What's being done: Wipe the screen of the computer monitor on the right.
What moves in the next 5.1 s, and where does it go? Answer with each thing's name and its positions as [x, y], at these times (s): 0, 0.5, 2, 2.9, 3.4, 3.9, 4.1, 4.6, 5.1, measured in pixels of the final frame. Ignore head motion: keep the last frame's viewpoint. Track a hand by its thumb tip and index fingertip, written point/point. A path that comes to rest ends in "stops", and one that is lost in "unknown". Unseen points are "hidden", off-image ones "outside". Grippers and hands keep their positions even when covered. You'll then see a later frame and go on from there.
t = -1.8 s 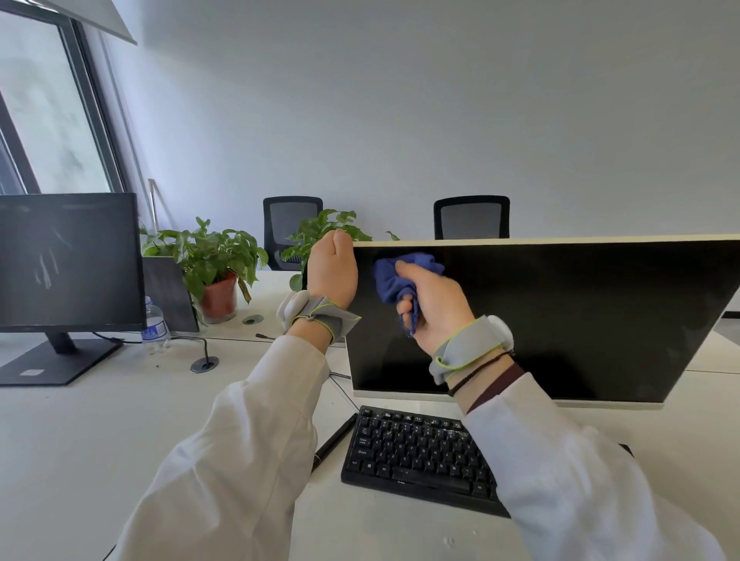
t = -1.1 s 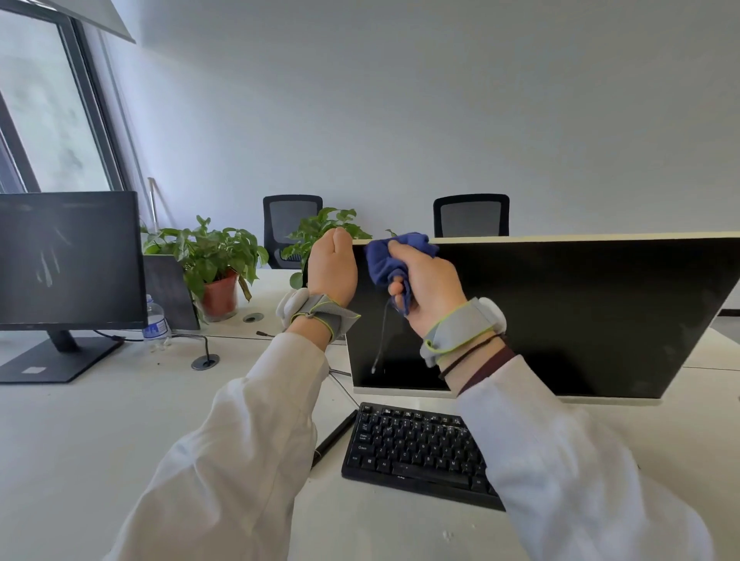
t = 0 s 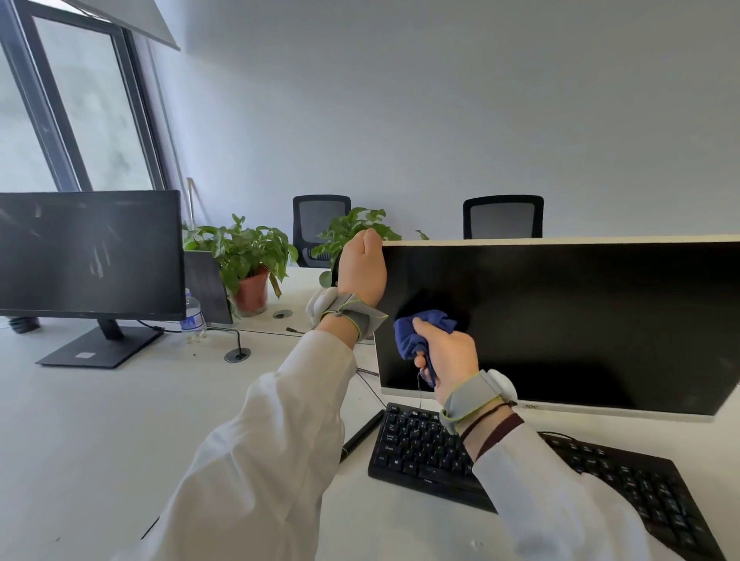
blue cleaning cloth: [417, 332] [417, 333] [409, 383] [394, 397] [391, 381] [390, 378] [388, 386] [390, 379] [386, 377]
left hand: [368, 239]/[369, 253] [370, 239]/[368, 251] [365, 236]/[369, 256] [369, 308]/[385, 328] [374, 309]/[382, 324] [376, 308]/[385, 334] [371, 310]/[385, 328] [368, 310]/[386, 332] [356, 322]/[387, 323]
right hand: [412, 318]/[413, 343] [412, 323]/[421, 345] [402, 373]/[412, 387] [390, 389]/[395, 402] [386, 372]/[389, 382] [391, 363]/[386, 376] [391, 375]/[387, 386] [392, 366]/[393, 379] [389, 362]/[390, 379]

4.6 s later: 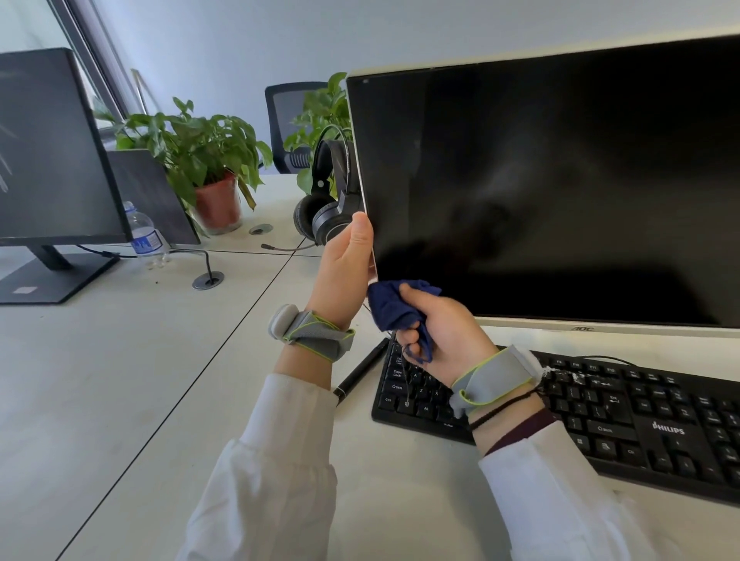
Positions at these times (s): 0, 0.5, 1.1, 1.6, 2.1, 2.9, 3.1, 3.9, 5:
blue cleaning cloth: [397, 304] [391, 302] [391, 303] [396, 288] [393, 280] [392, 193] [395, 233] [396, 209] [418, 167]
left hand: [362, 209]/[389, 240] [344, 229]/[389, 228] [352, 226]/[395, 236] [361, 215]/[395, 235] [342, 214]/[394, 232] [348, 183]/[382, 178] [357, 184]/[376, 165] [362, 194]/[391, 186] [361, 197]/[395, 183]
right hand: [399, 287]/[401, 304] [395, 282]/[397, 305] [395, 286]/[399, 310] [401, 270]/[406, 295] [397, 258]/[402, 283] [398, 174]/[412, 201] [401, 215]/[410, 244] [400, 186]/[409, 214] [423, 133]/[439, 169]

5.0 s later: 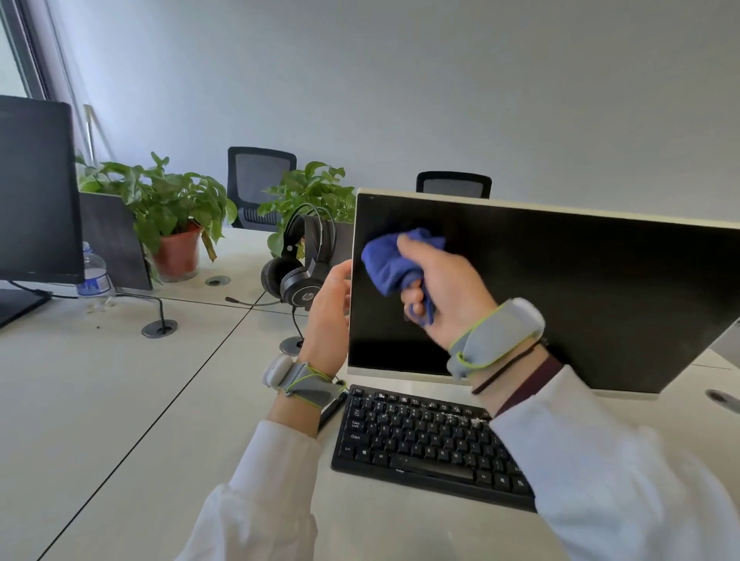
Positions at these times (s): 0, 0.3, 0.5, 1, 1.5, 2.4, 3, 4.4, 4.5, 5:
blue cleaning cloth: [394, 259] [381, 259] [372, 289] [356, 283] [351, 259] [359, 312] [376, 284] [628, 403] [634, 406] [643, 377]
left hand: [346, 272]/[371, 263] [344, 271]/[371, 266] [344, 271]/[366, 265] [338, 288]/[351, 287] [332, 276]/[357, 274] [327, 267]/[362, 268] [317, 263]/[360, 263] [730, 308]/outside outside [709, 222]/[678, 227]
right hand: [399, 236]/[410, 263] [388, 239]/[393, 268] [373, 268]/[381, 295] [358, 265]/[364, 291] [353, 241]/[355, 266] [363, 294]/[361, 317] [382, 260]/[382, 298] [641, 398]/[621, 403] [645, 399]/[632, 407] [650, 368]/[643, 381]

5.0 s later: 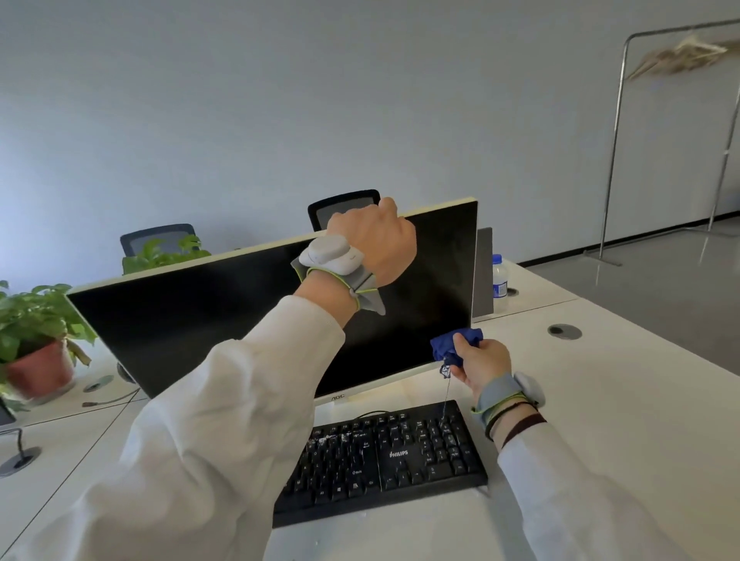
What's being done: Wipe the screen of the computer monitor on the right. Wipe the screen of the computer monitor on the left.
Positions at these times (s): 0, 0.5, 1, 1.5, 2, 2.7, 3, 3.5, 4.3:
blue cleaning cloth: [453, 345] [463, 224] [463, 265] [281, 407] [166, 450] outside outside outside outside
left hand: [393, 216]/[382, 225] [388, 221]/[382, 225] [373, 248]/[391, 206] [246, 410]/[268, 386] [132, 473]/[147, 457] outside outside outside outside
right hand: [454, 335]/[456, 348] [466, 211]/[466, 224] [469, 256]/[468, 264] [271, 388]/[268, 406] [142, 463]/[148, 468] outside outside outside outside

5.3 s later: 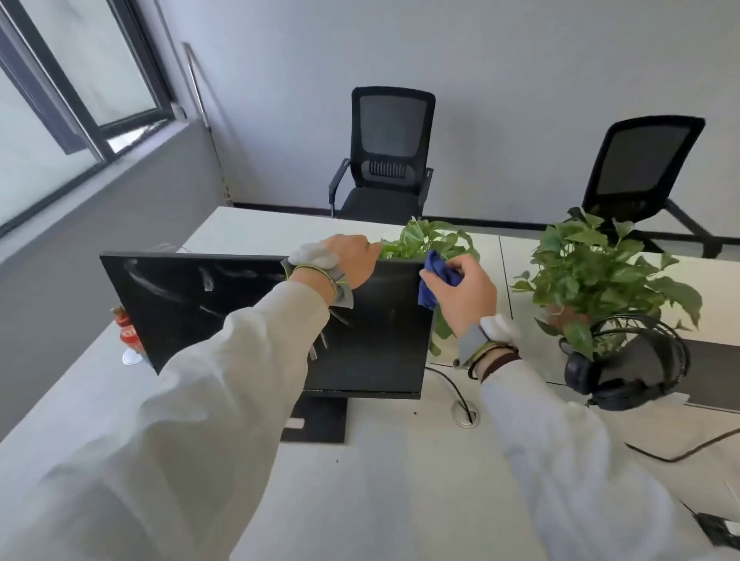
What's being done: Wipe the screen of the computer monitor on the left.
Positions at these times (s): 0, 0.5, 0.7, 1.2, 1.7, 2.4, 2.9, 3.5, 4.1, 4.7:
blue cleaning cloth: [437, 276] [429, 291] [426, 297] [424, 306] [423, 314] [419, 349] [422, 327] [424, 323] [420, 335] [416, 397]
right hand: [425, 270]/[444, 273] [420, 290]/[440, 292] [419, 298]/[438, 295] [425, 314]/[431, 312] [420, 318]/[432, 320] [415, 353]/[428, 353] [418, 332]/[431, 333] [422, 326]/[429, 322] [419, 340]/[427, 343] [419, 403]/[420, 397]

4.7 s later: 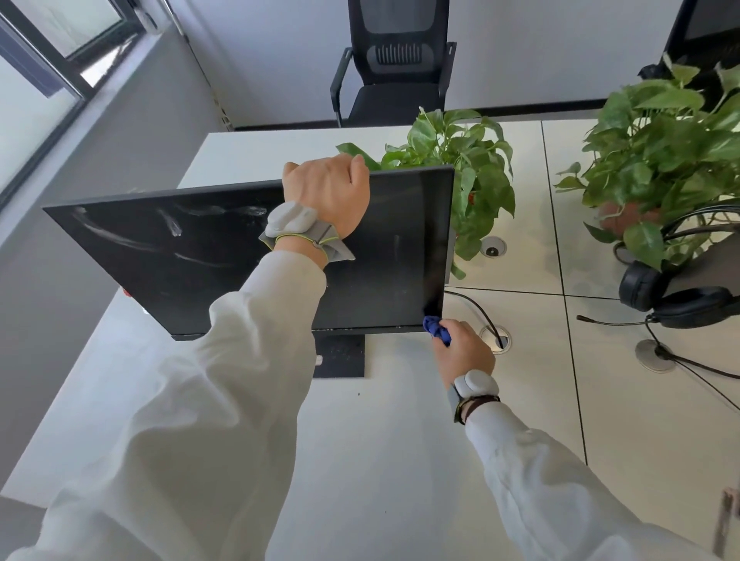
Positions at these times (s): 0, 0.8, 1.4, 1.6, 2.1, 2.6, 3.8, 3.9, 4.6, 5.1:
blue cleaning cloth: [436, 330] [422, 331] [429, 333] [436, 336] [412, 334] [422, 331] [416, 321] [416, 322] [424, 322] [423, 320]
right hand: [438, 336]/[441, 329] [431, 339]/[433, 343] [433, 337]/[438, 335] [437, 333]/[445, 340] [414, 327]/[417, 337] [434, 330]/[424, 340] [400, 322]/[405, 318] [393, 322]/[403, 321] [409, 330]/[406, 332] [408, 323]/[405, 330]

